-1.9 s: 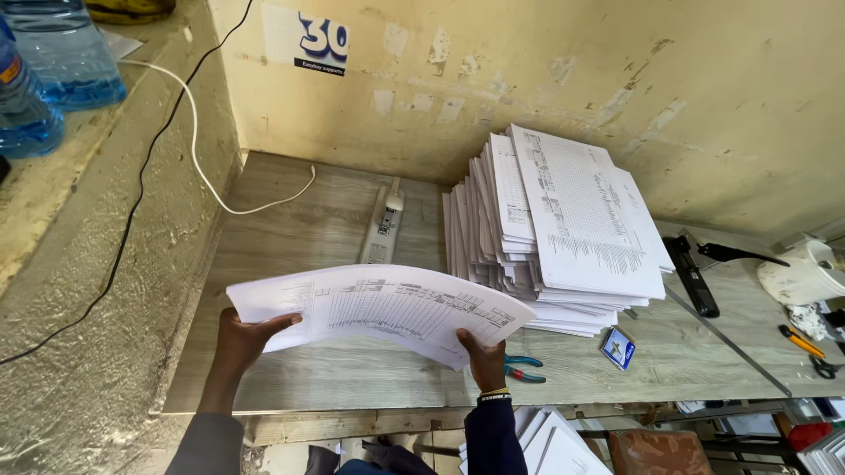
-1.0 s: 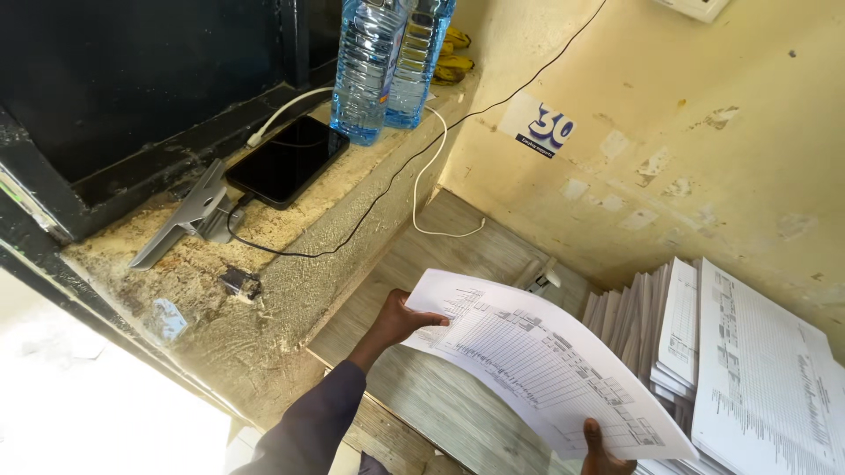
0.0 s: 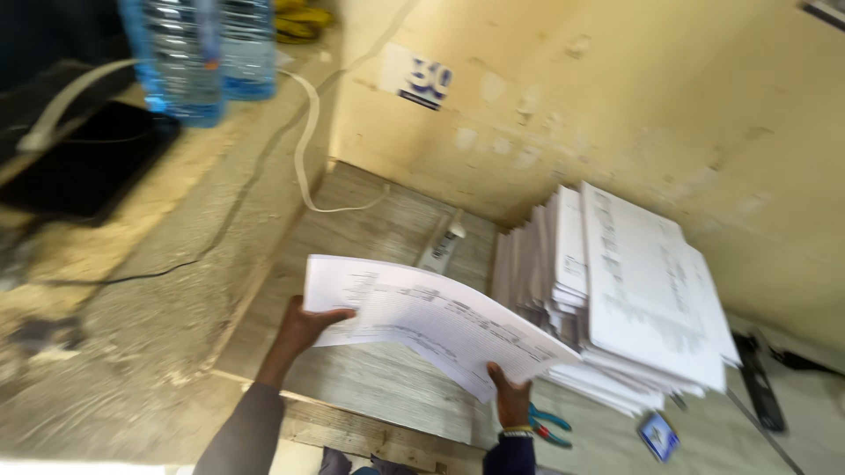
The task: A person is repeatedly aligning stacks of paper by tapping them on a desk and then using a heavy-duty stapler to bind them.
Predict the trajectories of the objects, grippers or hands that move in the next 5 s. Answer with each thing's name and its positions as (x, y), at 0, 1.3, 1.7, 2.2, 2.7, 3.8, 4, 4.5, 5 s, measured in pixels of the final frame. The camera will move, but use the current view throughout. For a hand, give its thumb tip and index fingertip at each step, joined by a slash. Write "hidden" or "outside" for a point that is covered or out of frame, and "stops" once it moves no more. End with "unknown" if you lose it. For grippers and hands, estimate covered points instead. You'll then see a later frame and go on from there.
sheaf of printed paper sheets: (429, 317) (362, 327) (367, 325) (360, 326) (349, 327) (339, 359) stops
grey heavy-duty stapler: (442, 245) (442, 245) (442, 245) (442, 245) (441, 247) (467, 301) stops
left hand: (356, 321)/(342, 320) (334, 369)/(301, 409) (338, 369)/(310, 408) (339, 378)/(321, 363) (291, 414)/(312, 356) (295, 392)/(265, 424) (294, 395)/(271, 421) (291, 393)/(264, 422) (292, 392)/(256, 424)
right hand: (488, 368)/(493, 365) (418, 275)/(437, 279) (443, 274)/(447, 279) (456, 246)/(462, 230) (439, 252)/(433, 250) (462, 355)/(452, 365) (455, 352)/(448, 363) (451, 348)/(446, 356) (450, 345)/(446, 354)

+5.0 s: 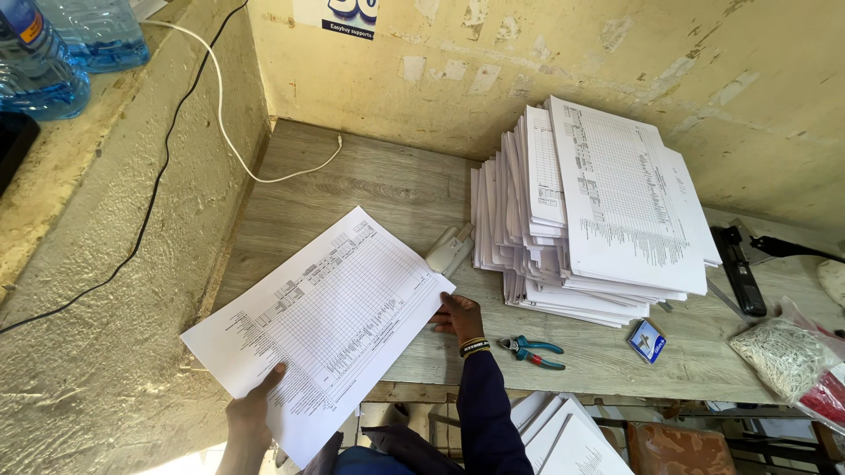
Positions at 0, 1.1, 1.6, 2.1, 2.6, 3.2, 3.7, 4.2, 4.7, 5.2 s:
sheaf of printed paper sheets: (323, 327) (327, 326) (330, 324) (328, 323) (324, 318) (328, 328) (346, 337) (353, 334) (334, 329) (339, 334)
grey heavy-duty stapler: (449, 251) (449, 251) (446, 241) (451, 247) (450, 256) (454, 230) (422, 226) stops
left hand: (285, 371)/(259, 403) (292, 368)/(268, 404) (295, 366)/(276, 402) (296, 364)/(278, 392) (295, 367)/(278, 382) (296, 372)/(280, 390) (303, 390)/(287, 405) (301, 377)/(293, 385) (289, 374)/(280, 382) (304, 384)/(289, 401)
right hand: (439, 297)/(437, 305) (456, 291)/(454, 296) (427, 252)/(410, 261) (412, 286)/(393, 289) (394, 305)/(397, 311) (405, 239)/(401, 250) (498, 223)/(490, 231) (433, 280)/(435, 279) (419, 268)/(418, 269) (420, 266)/(419, 269)

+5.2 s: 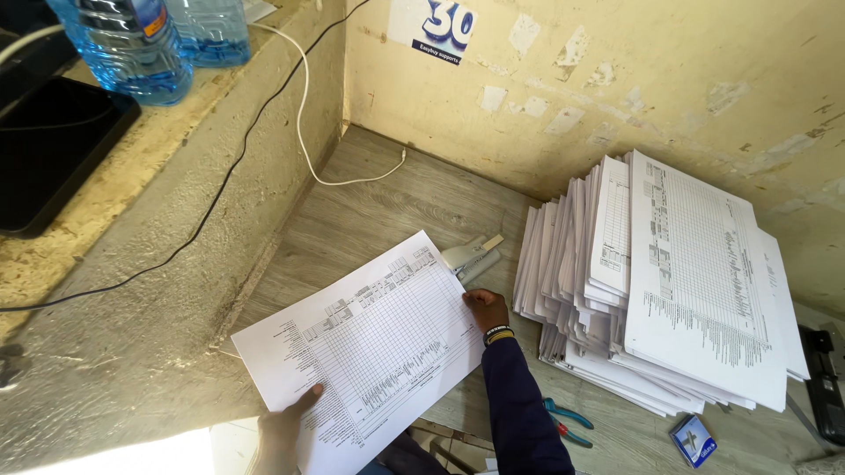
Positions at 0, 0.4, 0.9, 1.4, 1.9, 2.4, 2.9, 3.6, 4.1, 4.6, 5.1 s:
sheaf of printed paper sheets: (367, 350) (368, 354) (367, 350) (366, 345) (367, 345) (368, 342) (369, 341) (365, 343) (364, 342) (361, 348) (348, 357)
left hand: (323, 395)/(305, 406) (330, 398)/(314, 414) (326, 388)/(314, 394) (323, 380)/(302, 399) (325, 384)/(301, 405) (324, 382)/(305, 398) (324, 382)/(310, 391) (324, 381)/(308, 397) (324, 381)/(301, 397) (315, 381)/(301, 386) (301, 392)/(289, 404)
right hand: (462, 298)/(460, 301) (464, 296)/(462, 300) (461, 290)/(460, 291) (460, 290)/(461, 294) (459, 290)/(463, 292) (460, 293)/(462, 288) (500, 257)/(504, 258) (425, 281)/(412, 295) (395, 293)/(401, 299) (511, 237)/(513, 241) (455, 301)/(458, 284)

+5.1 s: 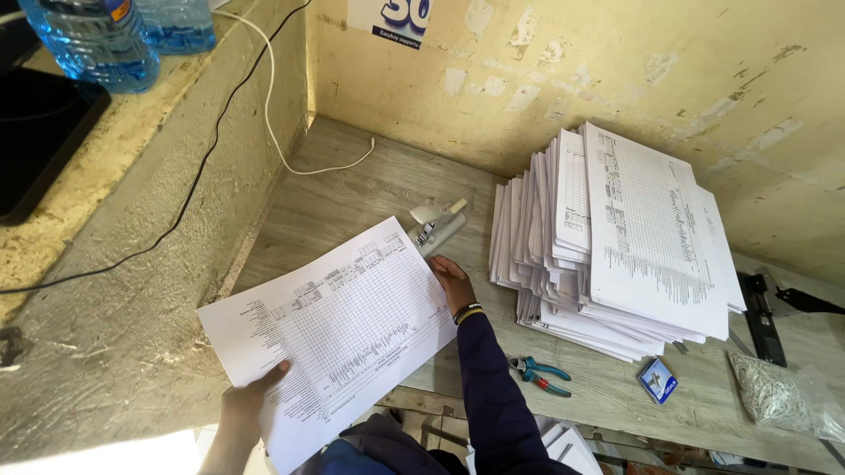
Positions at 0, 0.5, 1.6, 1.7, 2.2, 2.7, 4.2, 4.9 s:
sheaf of printed paper sheets: (334, 336) (363, 340) (358, 327) (357, 327) (355, 325) (354, 323) (350, 319) (348, 317)
left hand: (292, 372)/(281, 386) (334, 380)/(300, 425) (327, 359)/(305, 394) (327, 359)/(308, 392) (322, 355)/(304, 373) (324, 355)/(313, 370) (306, 345)/(299, 352) (311, 343)/(277, 373)
right hand: (432, 275)/(433, 260) (427, 250)/(435, 270) (423, 243)/(426, 257) stops

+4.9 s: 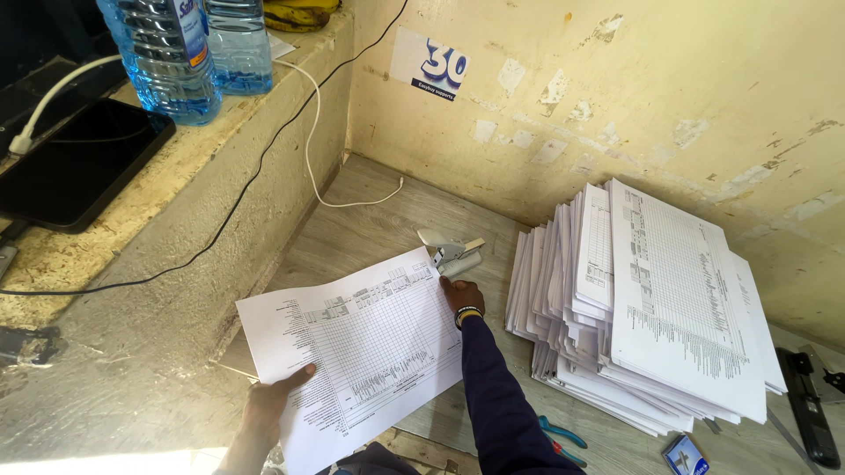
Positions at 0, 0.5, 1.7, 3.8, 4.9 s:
sheaf of printed paper sheets: (359, 351) (360, 353) (355, 348) (345, 387) (336, 418)
grey heavy-duty stapler: (450, 253) (450, 253) (438, 258) (477, 264) (490, 268)
left hand: (320, 374)/(282, 401) (318, 377)/(276, 401) (314, 373)/(301, 376) (289, 419)/(291, 390) (258, 448)/(245, 443)
right hand: (440, 279)/(454, 304) (440, 243)/(423, 231) (371, 278)/(375, 280) (494, 269)/(477, 269) (454, 458)/outside

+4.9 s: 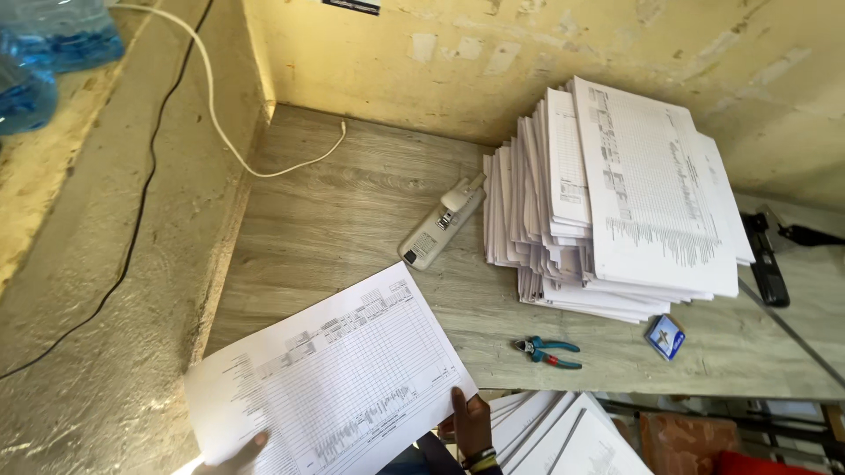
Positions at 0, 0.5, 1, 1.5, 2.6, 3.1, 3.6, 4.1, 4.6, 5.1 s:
sheaf of printed paper sheets: (333, 385) (365, 342) (384, 322) (378, 326) (360, 344) (360, 342) (350, 316) (347, 309) (349, 307) (344, 296)
left hand: (261, 433)/(249, 428) (320, 392)/(294, 400) (343, 366)/(327, 369) (337, 364)/(325, 363) (322, 387)/(310, 386) (325, 383)/(314, 383) (315, 346)/(301, 349) (302, 336)/(289, 333) (300, 331)/(287, 331) (296, 306)/(282, 315)
right hand: (454, 393)/(443, 421) (481, 323)/(476, 336) (485, 311)/(521, 300) (451, 211)/(433, 210) (438, 254)/(432, 247) (426, 243)/(424, 243) (421, 226)/(429, 235) (422, 223)/(429, 233) (424, 232)/(429, 240) (420, 231)/(429, 238)

